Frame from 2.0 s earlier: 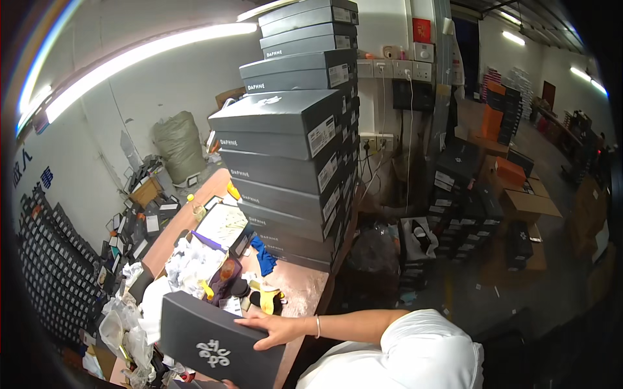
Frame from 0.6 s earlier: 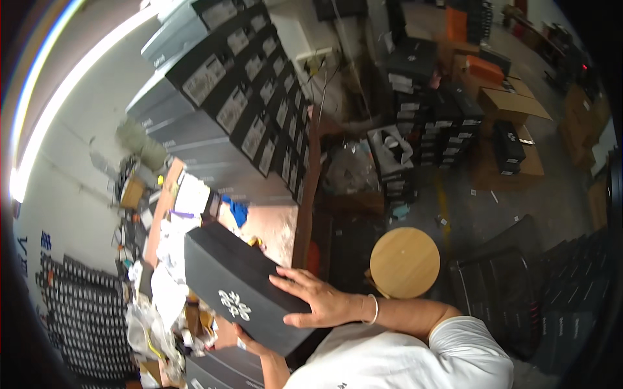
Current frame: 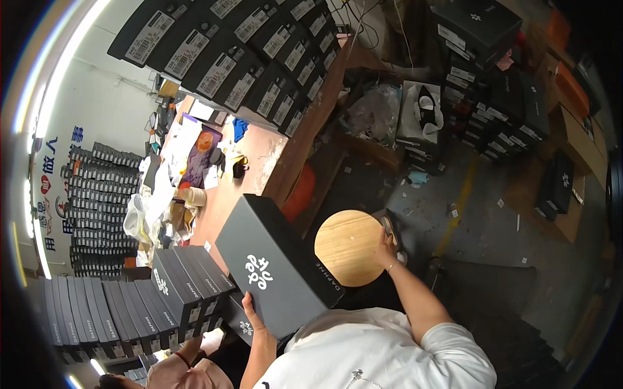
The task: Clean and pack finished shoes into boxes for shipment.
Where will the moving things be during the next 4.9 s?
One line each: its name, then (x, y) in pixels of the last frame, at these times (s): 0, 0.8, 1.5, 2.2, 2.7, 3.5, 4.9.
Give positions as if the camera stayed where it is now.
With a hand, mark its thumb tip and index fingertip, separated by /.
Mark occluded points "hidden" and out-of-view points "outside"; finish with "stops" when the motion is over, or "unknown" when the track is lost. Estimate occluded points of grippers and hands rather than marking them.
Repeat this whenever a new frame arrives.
large dark gray shoebox: (274, 265) (343, 242) (360, 217) (394, 189) (385, 134) outside hidden
round wooden stool: (350, 248) (343, 237) stops
black platform cart: (482, 292) (482, 292) (491, 284) (513, 274) hidden hidden hidden
left hand: (246, 294)/(263, 282) (323, 274)/(334, 260) (354, 221)/(356, 224) (372, 208)/(369, 205) (364, 162)/(370, 158) (432, 31)/(375, 18) unknown
right hand: (370, 253)/(386, 226) (419, 218)/(416, 203) (470, 260)/(472, 263) (480, 242)/(482, 232) (455, 184)/(443, 137) (519, 43)/(483, 18) unknown

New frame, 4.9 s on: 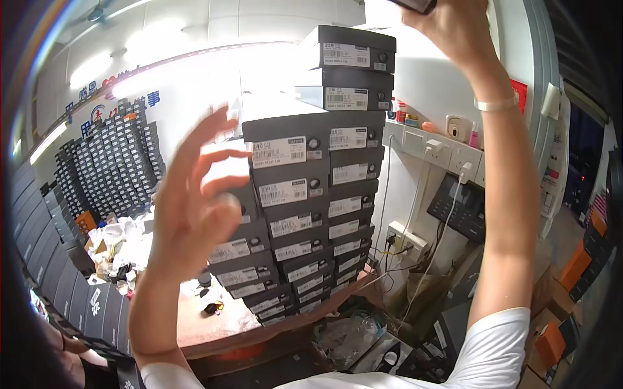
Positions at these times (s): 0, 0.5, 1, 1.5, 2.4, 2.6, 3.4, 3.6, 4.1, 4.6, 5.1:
large dark gray shoebox: (414, 5) (331, 15) (337, 21) (337, 21) hidden hidden hidden hidden hidden hidden hidden
left hand: (231, 197)/(217, 106) (195, 237)/(192, 198) (279, 354)/(281, 328) outside/(323, 384) outside outside outside outside outside outside (110, 378)/(106, 378)
right hand: (413, 12)/outside (368, 31)/outside (339, 358)/(304, 341) outside/(328, 380) outside/(246, 388) outside outside/(269, 382) (284, 387)/(266, 380) (271, 385)/(255, 381) (187, 376)/(169, 367) (113, 320)/(127, 309)

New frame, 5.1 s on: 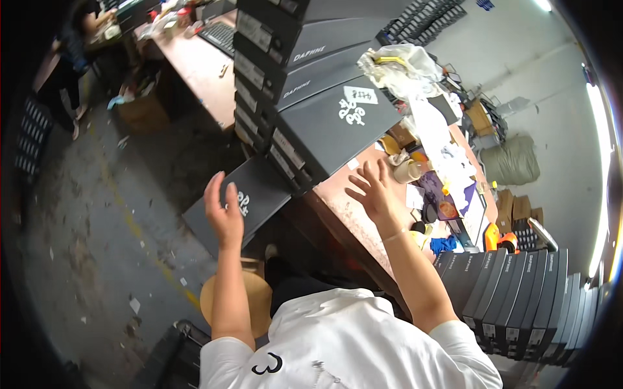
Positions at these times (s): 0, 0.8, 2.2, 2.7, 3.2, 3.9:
small dark gray shoebox: (329, 134) (369, 226) (374, 213) stops
dark gray shoebox lid: (339, 122) (376, 223) (378, 210) stops
handwritten paper label: (360, 95) (360, 95) (400, 185) stops
left hand: (230, 185)/(220, 173) (350, 239)/(345, 219) (366, 201)/(376, 190) (364, 198)/(374, 189) (367, 200)/(371, 195) (373, 191)/(376, 184)
right hand: (364, 165)/(378, 162) (373, 252)/(381, 236) unknown

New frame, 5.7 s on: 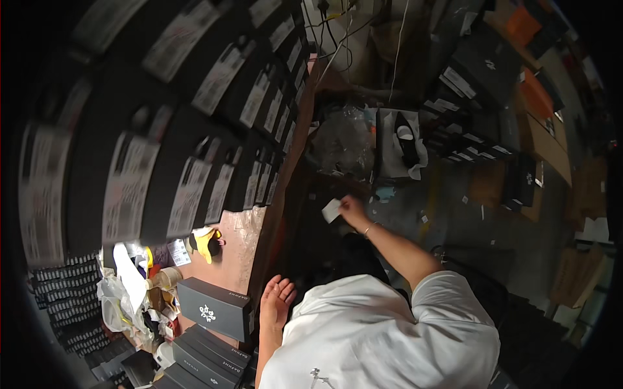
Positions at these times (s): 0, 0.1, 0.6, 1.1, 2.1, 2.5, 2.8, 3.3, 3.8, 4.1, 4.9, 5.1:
small dark gray shoebox: (216, 311) (216, 311) (216, 311) (216, 311) (208, 317) (216, 301) (219, 294) (211, 290) stops
dark gray shoebox lid: (211, 309) (211, 309) (211, 309) (211, 309) (193, 317) (211, 303) (214, 296) (210, 337) (205, 339) stops
handwritten paper label: (332, 210) (353, 185) hidden hidden hidden hidden hidden hidden hidden hidden hidden hidden
black pointed high-heel shoe: hidden hidden hidden hidden hidden hidden hidden (208, 306) (201, 319) (215, 331) (180, 330) (180, 330)
black pointed high-heel shoe: hidden hidden hidden hidden hidden hidden hidden (193, 302) (193, 302) (198, 296) (206, 341) (199, 337)
left hand: (273, 288)/(275, 278) (289, 292)/(289, 285) (306, 296)/(303, 294) (234, 340)/(233, 340) (194, 340)/(210, 322) (228, 328)/(233, 315) (225, 317)/(232, 312) (215, 341)/(198, 340) (208, 324)/(216, 308) (209, 335)/(215, 319) (195, 316)/(206, 305) (205, 324)/(213, 309)
right hand: (331, 216)/(331, 211) (356, 189)/(357, 182) (353, 196)/(352, 182) (303, 258)/(297, 252) (198, 309)/(197, 296) (225, 294)/(219, 283) (222, 286)/(222, 269) (237, 319)/(216, 307) (237, 339)/(216, 333) (210, 288)/(195, 290) (214, 315)/(211, 317) (221, 329)/(210, 327)

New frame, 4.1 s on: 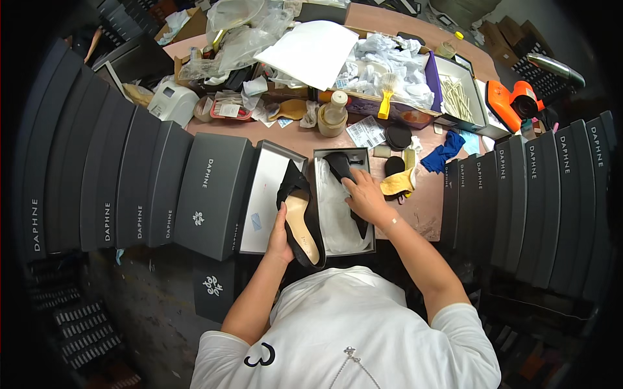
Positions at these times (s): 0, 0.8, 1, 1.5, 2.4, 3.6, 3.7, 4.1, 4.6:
black pointed high-heel shoe: (300, 216) (305, 177) (305, 177) (305, 177) (305, 177) (295, 185) (307, 177) (349, 183) (345, 207)
black pointed high-heel shoe: (348, 187) (321, 237) (326, 228) (305, 225) (351, 213) (337, 173) stops
white toe insert: hidden hidden hidden hidden hidden (385, 59) (374, 72) (355, 167) (329, 202)
left hand: (283, 203)/(302, 202) (324, 191)/(334, 197) (306, 200)/(332, 209) (290, 217)/(308, 218) (341, 208)/(346, 206) (288, 201)/(287, 195) (299, 197)/(302, 188) (314, 191)/(335, 182) (322, 211)/(326, 205)
right hand: (352, 195)/(344, 175) (341, 223)/(332, 216) (321, 234)/(320, 219) (350, 216)/(359, 192) (402, 149)/(397, 146) (394, 64)/(393, 65) (390, 78)/(388, 79) (375, 165)/(370, 159) (342, 218)/(340, 200)

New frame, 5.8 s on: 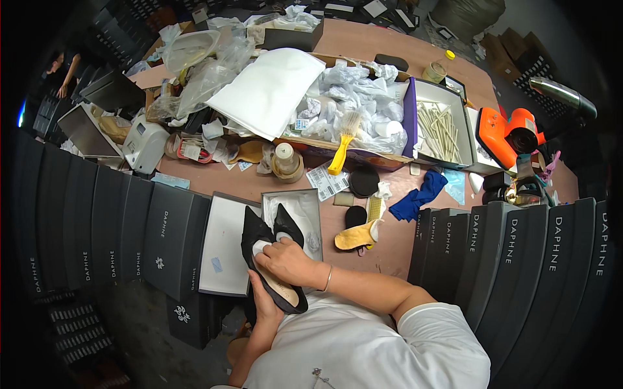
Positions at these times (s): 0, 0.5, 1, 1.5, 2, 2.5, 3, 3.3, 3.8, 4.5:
black pointed high-heel shoe: (272, 261) (277, 265) (280, 266) (269, 264) (279, 258) (282, 258) (284, 277) (277, 280) (268, 275) (280, 272)
white toe insert: (261, 250) (266, 263) (267, 260) (262, 253) (269, 246) (270, 243) hidden hidden hidden hidden
translucent white toe insert: hidden hidden hidden hidden hidden (319, 174) (263, 264) (256, 269) (257, 262) (268, 259)
left hand: (247, 271)/(268, 256) (253, 273)/(273, 260) (257, 274)/(274, 266) (265, 264)/(265, 254) (265, 247)/(272, 245) (254, 250)/(275, 238) (265, 271)/(260, 265) (259, 276)/(257, 268) (251, 272)/(249, 261) (264, 271)/(276, 262)
right hand: (269, 267)/(266, 261) (274, 263)/(266, 254) (271, 267)/(269, 255) (316, 132)/(314, 130) (313, 103)/(314, 102) (323, 180)/(324, 174) (268, 253)/(245, 232) (260, 265)/(236, 235) (294, 239)/(283, 218) (313, 235)/(315, 234)

